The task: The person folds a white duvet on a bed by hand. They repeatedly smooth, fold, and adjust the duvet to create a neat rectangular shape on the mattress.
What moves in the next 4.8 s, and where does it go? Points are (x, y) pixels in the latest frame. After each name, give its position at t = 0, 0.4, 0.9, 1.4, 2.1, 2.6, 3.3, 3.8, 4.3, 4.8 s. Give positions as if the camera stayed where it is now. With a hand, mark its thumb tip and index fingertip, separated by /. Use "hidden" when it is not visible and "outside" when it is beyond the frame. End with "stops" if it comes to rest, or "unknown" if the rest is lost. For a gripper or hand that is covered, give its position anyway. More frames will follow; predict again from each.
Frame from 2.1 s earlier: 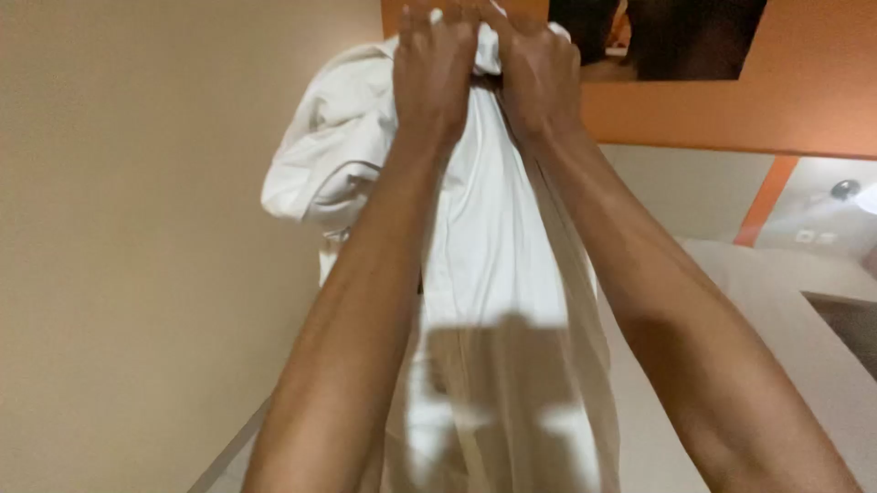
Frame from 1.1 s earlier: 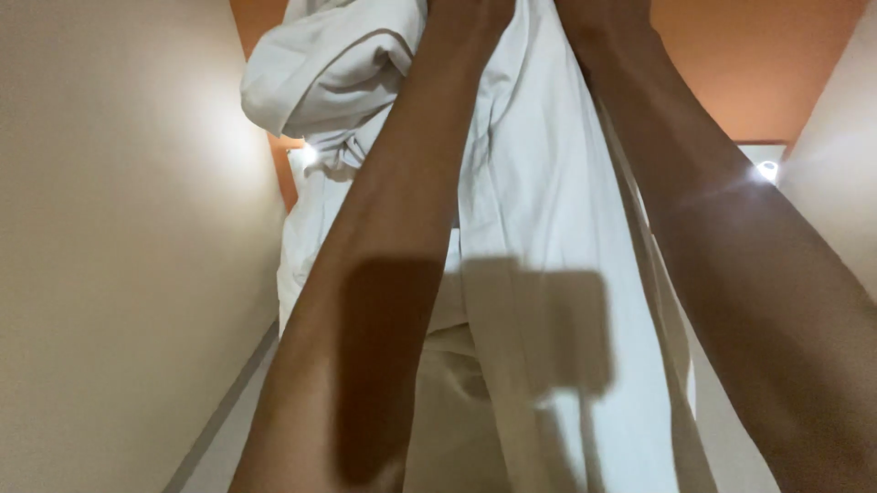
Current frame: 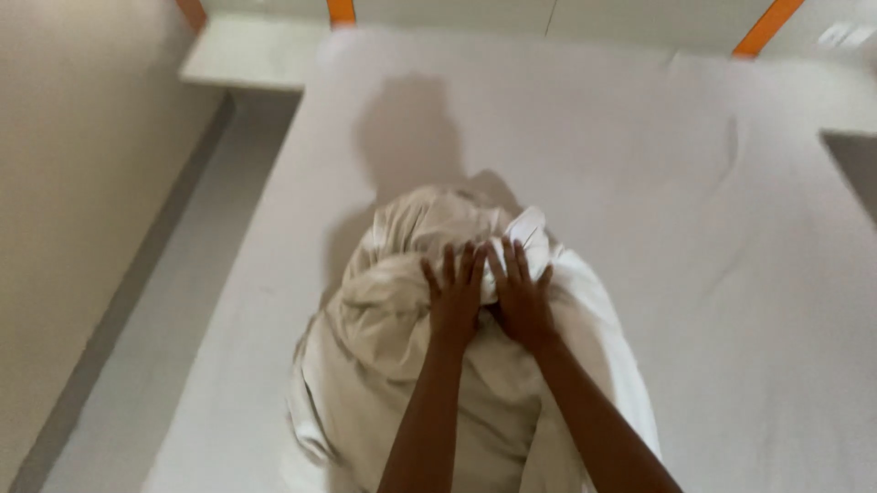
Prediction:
white duvet: (480, 370) (487, 387) (474, 394) (474, 409) (474, 409) (474, 409) (474, 409) (474, 409) (474, 409) outside
left hand: (473, 293)/(479, 248) (497, 315)/(489, 260) (493, 316)/(485, 263) (489, 337)/(463, 289) outside/(467, 433) outside outside outside outside outside
right hand: (492, 300)/(489, 248) (483, 312)/(497, 258) (486, 317)/(507, 262) (503, 336)/(537, 272) outside/(569, 444) outside outside outside outside outside

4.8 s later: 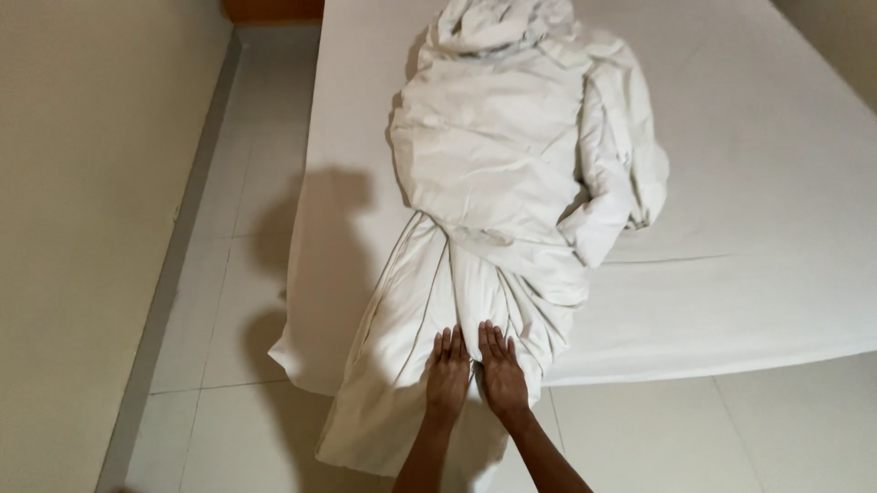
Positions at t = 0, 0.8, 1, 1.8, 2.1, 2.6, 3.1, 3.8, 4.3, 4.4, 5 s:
white duvet: (493, 205) (514, 213) (504, 196) (483, 191) (477, 206) (483, 211) (494, 195) (493, 211) (499, 212) (498, 210) (492, 217)
left hand: (465, 359)/(460, 331) (542, 174)/(539, 125) (530, 162)/(528, 122) (504, 220)/(487, 196) (499, 226)/(483, 203) (471, 263)/(460, 233) (418, 293)/(414, 276) (451, 315)/(444, 292) (448, 344)/(446, 334) (453, 345)/(441, 327) (428, 354)/(415, 323)
right hand: (476, 359)/(486, 321) (563, 156)/(568, 113) (544, 150)/(551, 111) (503, 225)/(516, 196) (498, 227)/(514, 199) (470, 241)/(498, 207) (400, 286)/(424, 249) (456, 314)/(490, 287) (459, 333)/(472, 304) (460, 332)/(471, 299) (471, 339)/(492, 299)

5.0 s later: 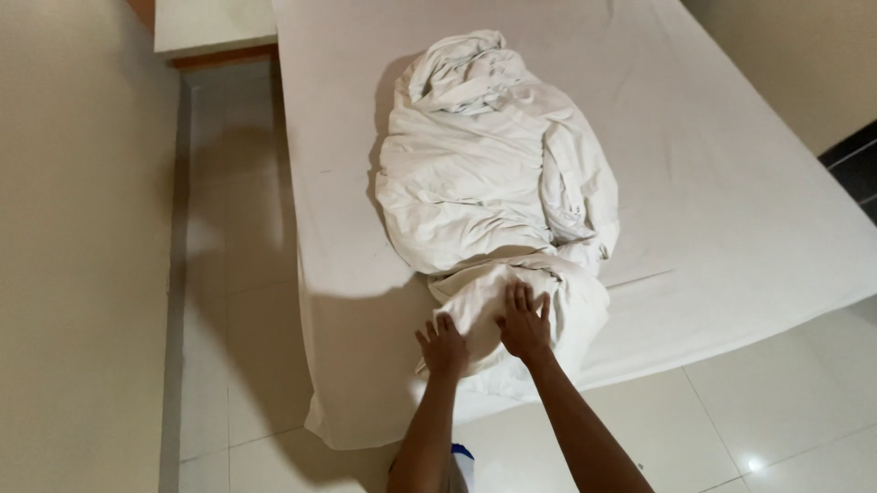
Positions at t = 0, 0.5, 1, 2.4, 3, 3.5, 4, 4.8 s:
white duvet: (493, 212) (515, 215) (515, 215) (515, 215) (515, 215) (510, 210) (505, 158) (431, 60)
left hand: (461, 339)/(445, 314) (427, 290)/(417, 259) (356, 268)/(346, 236) (402, 120)/(408, 90) (445, 125)/(467, 110) (478, 144)/(495, 136) (471, 68)/(482, 60) (366, 15)/(384, 17)
right hand: (499, 320)/(513, 284) (452, 275)/(469, 238) (408, 251)/(430, 216) (408, 124)/(440, 105) (431, 120)/(464, 107) (456, 146)/(474, 122) (457, 73)/(469, 50) (373, 16)/outside

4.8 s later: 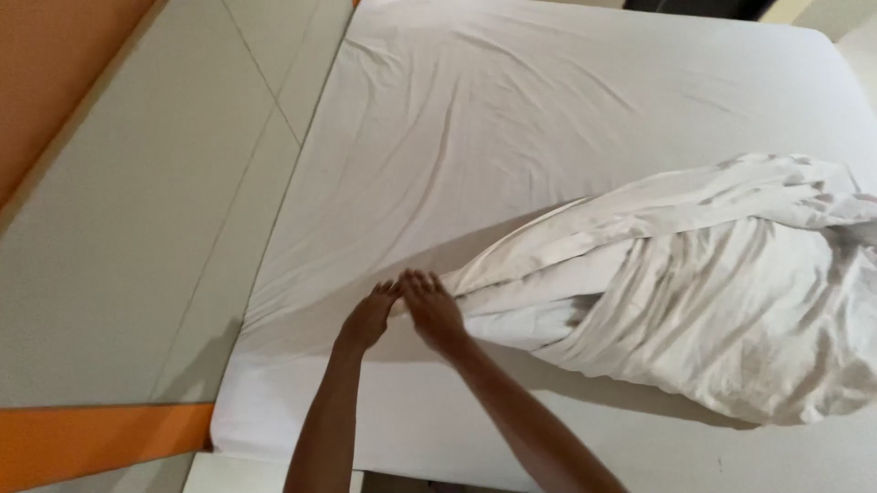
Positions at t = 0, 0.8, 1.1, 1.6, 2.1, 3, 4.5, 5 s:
white duvet: (699, 294) (743, 288) (741, 266) (731, 255) (748, 262) (876, 387) (683, 317) (647, 314)
left hand: (384, 308)/(407, 284) (501, 291)/(481, 248) (556, 252)/(562, 224) (603, 235)/(595, 201) (619, 234)/(619, 206) (695, 310)/(701, 277) (477, 337)/(443, 301) (428, 321)/(422, 315)
right hand: (424, 306)/(407, 275) (545, 296)/(555, 242) (627, 245)/(628, 206) (634, 237)/(647, 179) (660, 215)/(644, 189) (792, 319)/(774, 282) (581, 275)/(580, 222) (568, 259)/(562, 227)

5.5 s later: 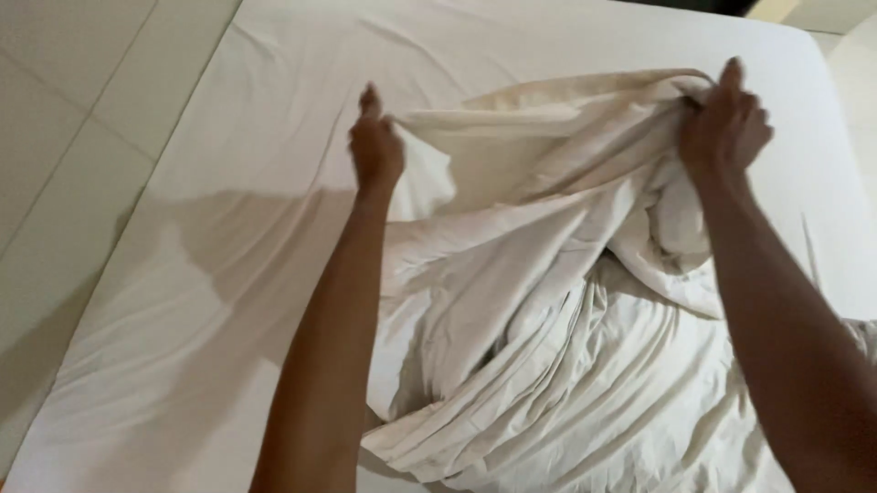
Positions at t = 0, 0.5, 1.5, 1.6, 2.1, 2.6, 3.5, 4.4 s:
white duvet: (575, 315) (660, 364) (704, 363) (693, 357) (666, 333) (658, 381) (680, 381) (680, 381)
left hand: (381, 121)/(362, 88) (556, 193)/(535, 153) (685, 376)/(701, 346) (686, 389)/(706, 361) outside/(726, 481) outside outside (830, 460)/(815, 416)
right hand: (672, 109)/(720, 65) (705, 202)/(761, 145) (699, 362)/(687, 316) (709, 356)/(683, 328) (728, 460)/(717, 445) outside outside outside

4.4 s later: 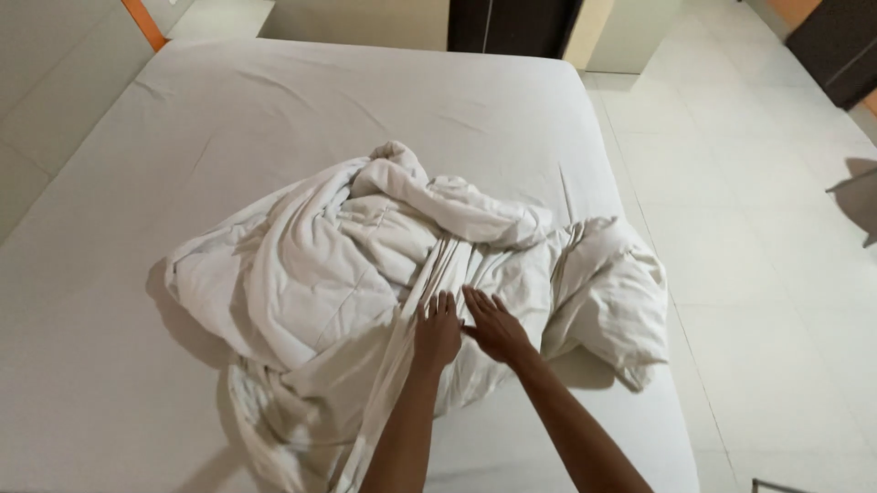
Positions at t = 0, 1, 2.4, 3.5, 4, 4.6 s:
white duvet: (411, 301) (396, 297) (393, 338) (425, 343) (412, 353) (412, 353)
left hand: (459, 318)/(449, 291) (424, 267)/(412, 245) (530, 413)/(515, 374) (595, 486)/(576, 445) (580, 424)/(546, 411) (582, 325)/(546, 321)
right hand: (458, 324)/(464, 285) (430, 258)/(408, 230) (533, 370)/(507, 348) (603, 429)/(574, 411) (609, 413)/(586, 371) (599, 325)/(576, 289)

